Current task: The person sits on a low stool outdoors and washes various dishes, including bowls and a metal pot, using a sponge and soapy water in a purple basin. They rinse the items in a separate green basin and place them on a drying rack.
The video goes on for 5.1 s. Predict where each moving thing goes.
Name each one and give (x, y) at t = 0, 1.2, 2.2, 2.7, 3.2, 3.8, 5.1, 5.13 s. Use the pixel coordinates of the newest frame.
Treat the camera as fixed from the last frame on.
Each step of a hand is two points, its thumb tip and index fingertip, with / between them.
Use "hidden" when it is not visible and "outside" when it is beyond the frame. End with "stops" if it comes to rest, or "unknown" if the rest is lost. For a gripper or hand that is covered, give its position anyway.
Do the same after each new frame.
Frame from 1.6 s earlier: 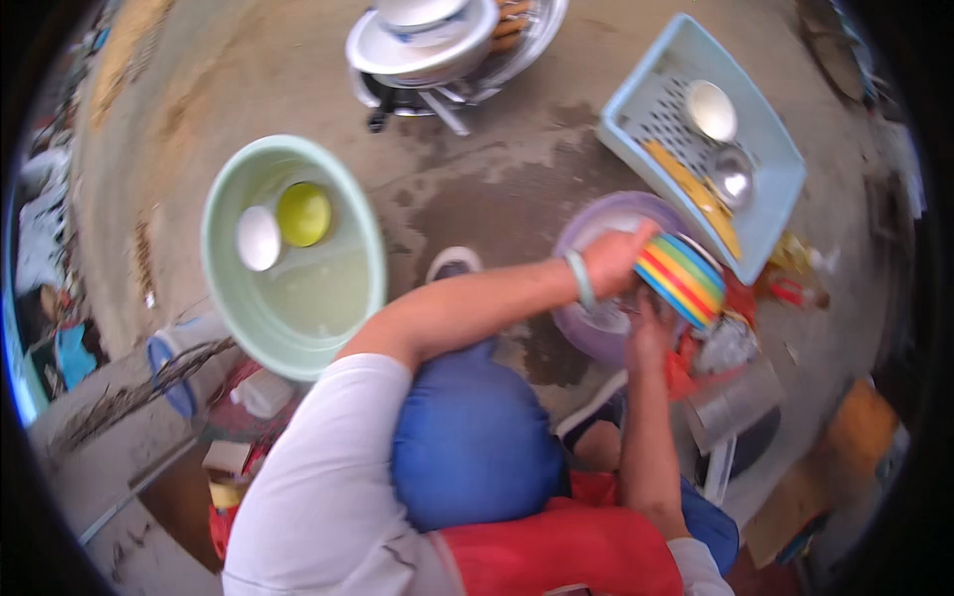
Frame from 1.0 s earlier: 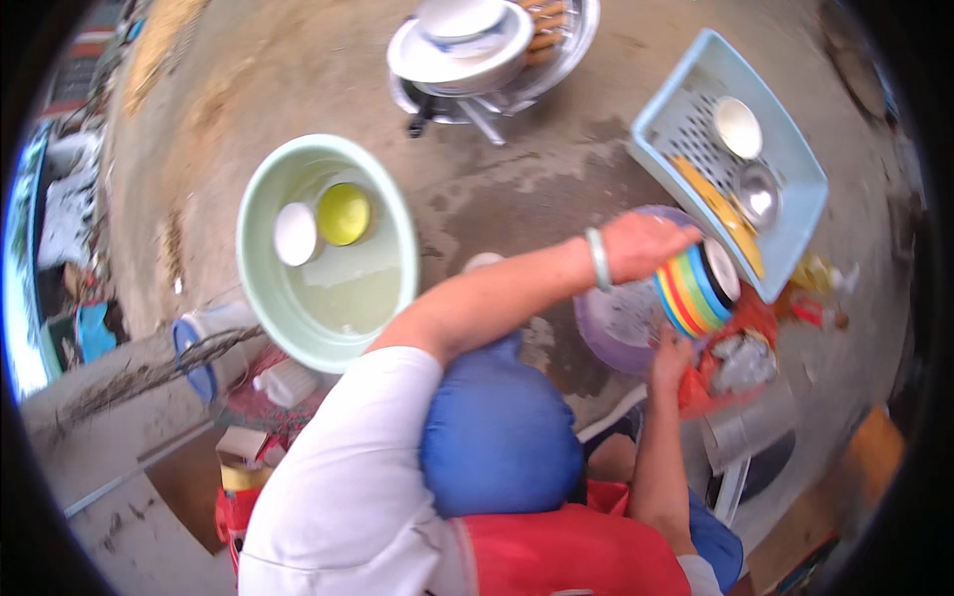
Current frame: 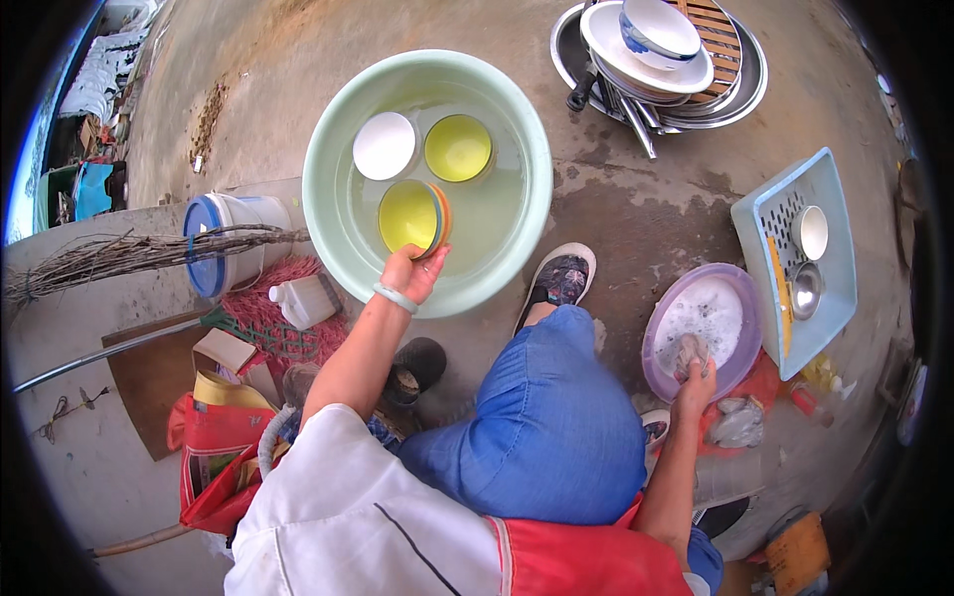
rainbow striped bowl with green interior: (413, 218) (470, 214) (427, 229) (434, 220) (449, 230) stops
rainbow striped bowl with green interior: (458, 148) (458, 148) (458, 148) (458, 148) (480, 151) (455, 158) (455, 119) (451, 117)
left hand: (421, 246)/(436, 239) (490, 242)/(507, 254) (406, 249)/(403, 244) (426, 238)/(423, 240) (457, 158)/(453, 168) (432, 176)/(424, 170) (418, 140)/(423, 103) (413, 138)/(421, 100)

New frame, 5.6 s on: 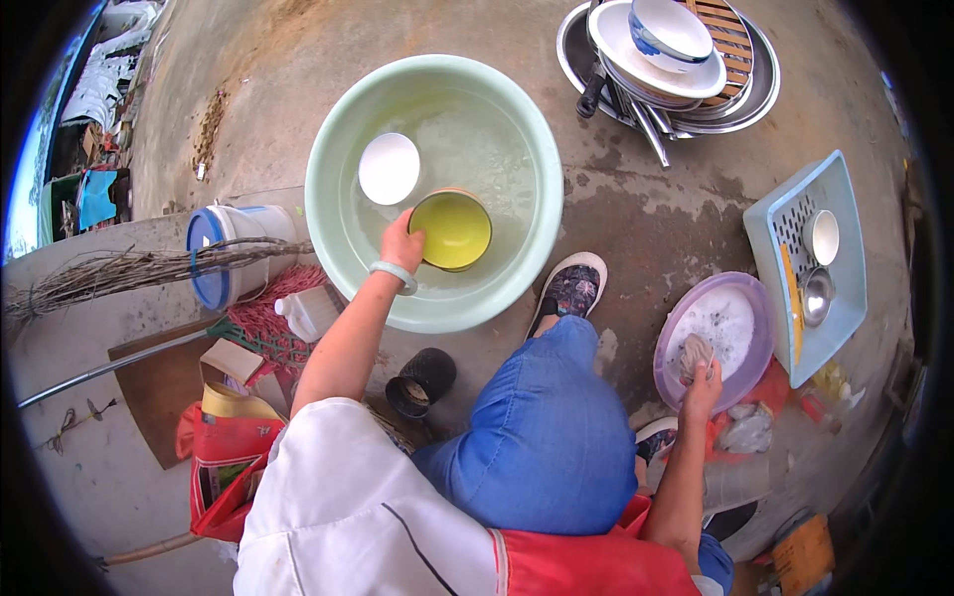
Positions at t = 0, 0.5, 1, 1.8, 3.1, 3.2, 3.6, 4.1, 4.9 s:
white bowl with pink floral pattern: (389, 168) (389, 168) (412, 166) (392, 138) (445, 166) (459, 163) (476, 148) (424, 110) (426, 230)
left hand: (423, 228)/(423, 209) (426, 242)/(414, 230) (399, 193)/(398, 199) (406, 162)/(406, 132) (425, 175)/(428, 182) (443, 177)/(444, 185) (464, 158)/(465, 154) (406, 119)/(397, 91) (408, 236)/(406, 225)

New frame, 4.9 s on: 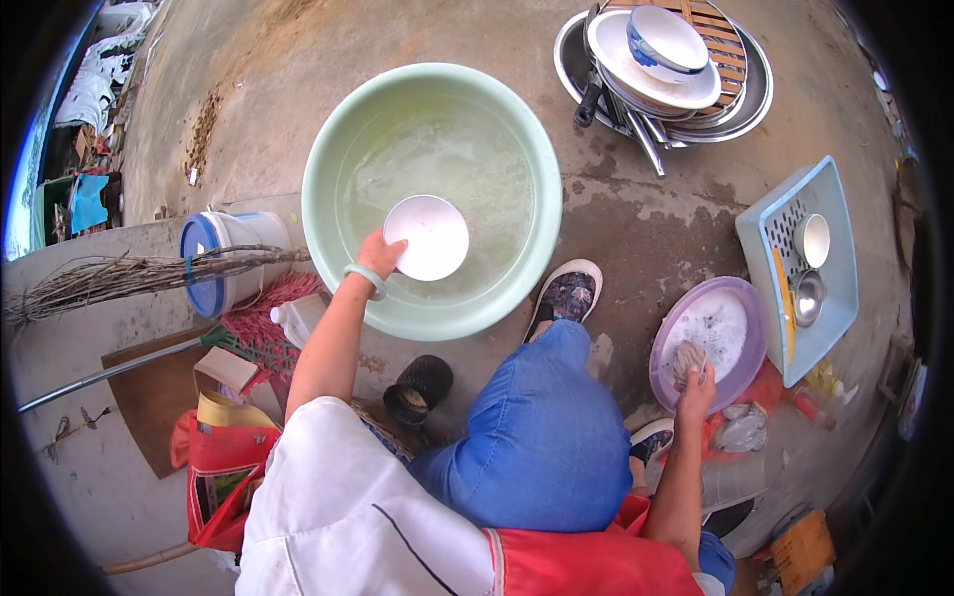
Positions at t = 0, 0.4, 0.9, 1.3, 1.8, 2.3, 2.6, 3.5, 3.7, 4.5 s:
white bowl with pink floral pattern: (426, 237) (411, 240) (468, 251) stops
small stainless steel bowl: (806, 298) (806, 298) (806, 298) (806, 298) (795, 292) (810, 294) (816, 313) (708, 323) (705, 322) (704, 335)
grey dishcloth: (687, 362) (678, 355) (698, 341) (706, 338) (696, 325) (693, 333) (701, 346) (713, 355) (690, 340) (725, 327)
left hand: (405, 242)/(402, 231) (393, 241)/(380, 226) (386, 205)/(382, 180) (737, 262)/(745, 249) (787, 281)/(771, 266) (797, 279)/(790, 272) (804, 302)/(807, 295) (681, 320)/(702, 291) (680, 321)/(691, 291) (691, 352)/(701, 329)
right hand: (694, 366)/(698, 356) (687, 366)/(694, 358) (697, 350)/(703, 341) (708, 346)/(713, 337) (696, 331)/(699, 324) (692, 340)/(696, 332) (702, 352)/(710, 343) (703, 358)/(715, 351) (681, 356)/(691, 348) (700, 339)/(706, 325)

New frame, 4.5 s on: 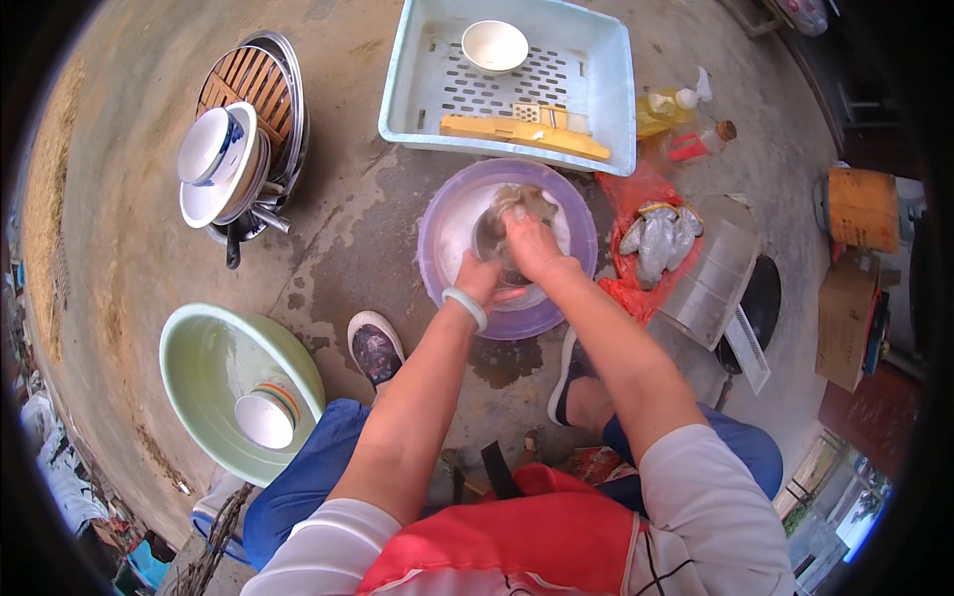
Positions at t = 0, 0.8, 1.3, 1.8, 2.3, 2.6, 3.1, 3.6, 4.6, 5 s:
small stainless steel bowl: (499, 243) (509, 248) (508, 245) (504, 240) (502, 237) (498, 227) (494, 219) (502, 222) (516, 230) (504, 235)
grey dishcloth: (520, 206) (489, 219) (495, 280) (511, 244) (517, 202) (529, 218) (550, 246) (488, 216) (528, 256) (541, 234)
left hand: (502, 270)/(496, 239) (496, 277)/(497, 247) (475, 245)/(488, 246) (477, 241)/(483, 241) (479, 240)/(485, 236) (469, 234)/(469, 230) (460, 248)/(460, 205) (478, 257)/(473, 230) (484, 251)/(470, 217) (482, 234)/(492, 221)
right hand: (512, 242)/(504, 227) (486, 257)/(481, 249) (476, 267)/(473, 258) (495, 269)/(495, 258) (505, 238)/(501, 224) (488, 262)/(490, 260) (546, 249)/(547, 238) (488, 261)/(481, 225) (531, 249)/(536, 227) (537, 256)/(549, 219)

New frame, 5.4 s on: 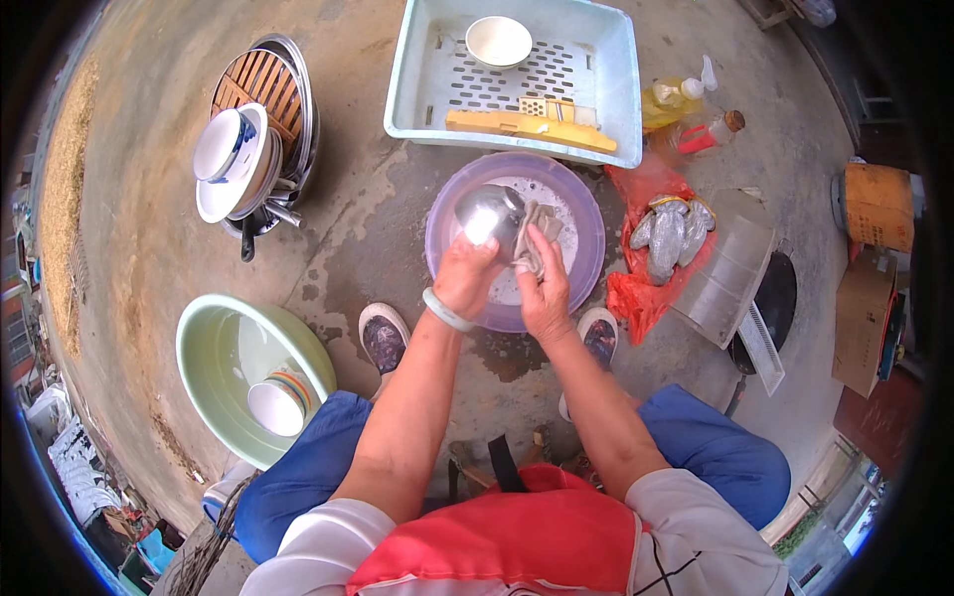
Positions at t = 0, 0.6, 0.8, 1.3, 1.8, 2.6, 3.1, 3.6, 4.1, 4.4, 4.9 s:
small stainless steel bowl: (490, 219) (510, 252) (511, 239) (484, 245) (499, 250) (517, 249) (482, 222) (457, 209) (473, 217) (487, 228) (486, 242)
grey dishcloth: (537, 235) (522, 228) (538, 232) (539, 229) (499, 217) (507, 243) (513, 260) (471, 265) (524, 245) (557, 240) (488, 217)
left hand: (503, 242)/(507, 214) (501, 277)/(510, 272) (496, 271)/(502, 262) (487, 274)/(489, 263) (484, 277)/(490, 262) (510, 267)/(520, 246) (493, 246)/(498, 231) (429, 217)/(440, 204) (457, 228)/(466, 214) (481, 250)/(488, 235) (494, 265)/(501, 242)
right hand: (525, 269)/(533, 228) (517, 201)/(502, 211) (539, 209)/(526, 214) (529, 234)/(541, 212) (494, 210)/(487, 207) (542, 217)/(514, 217) (515, 259)/(512, 246) (478, 268)/(482, 244) (532, 272)/(523, 257) (550, 247)/(551, 229) (486, 251)/(484, 225)

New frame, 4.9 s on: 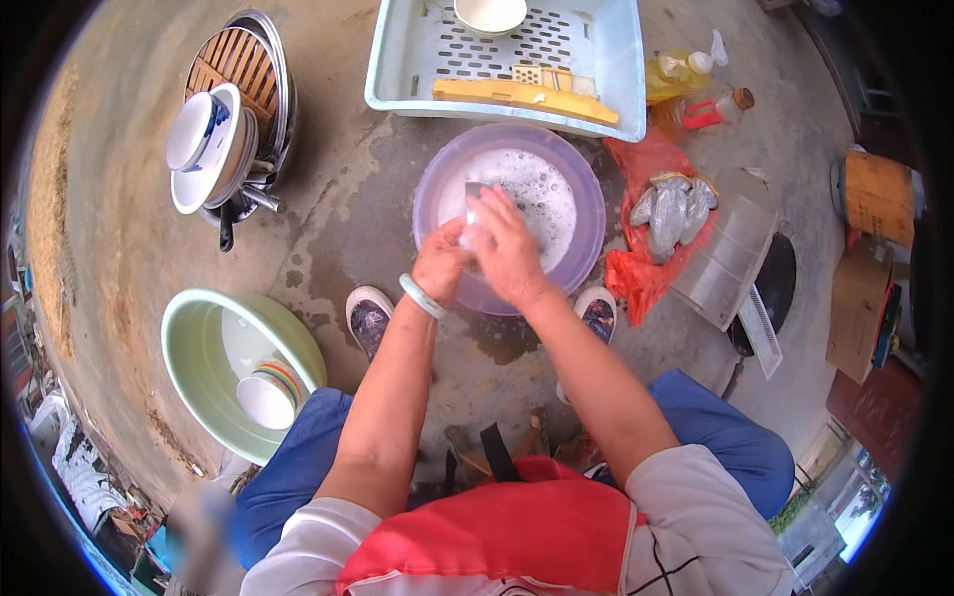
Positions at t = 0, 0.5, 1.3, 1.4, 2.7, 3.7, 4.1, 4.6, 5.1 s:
small stainless steel bowl: (477, 221) (480, 236) (492, 232) (485, 231) (522, 232) (487, 240) (503, 222) (491, 229) (474, 220)
left hand: (486, 246)/(493, 220) (490, 256)/(498, 232) (493, 259)/(503, 235) (492, 259)/(502, 235) (483, 254)/(499, 238) (500, 258)/(498, 239) (487, 239)/(489, 214) (452, 222)/(466, 213) (463, 227)/(470, 213)
right hand: (477, 231)/(475, 202) (488, 235)/(482, 210) (508, 208)/(498, 189) (502, 217)/(492, 195) (551, 203)/(532, 197) (504, 214)/(492, 207) (546, 193)/(522, 188) (547, 200)/(528, 199) (490, 225)/(484, 200)

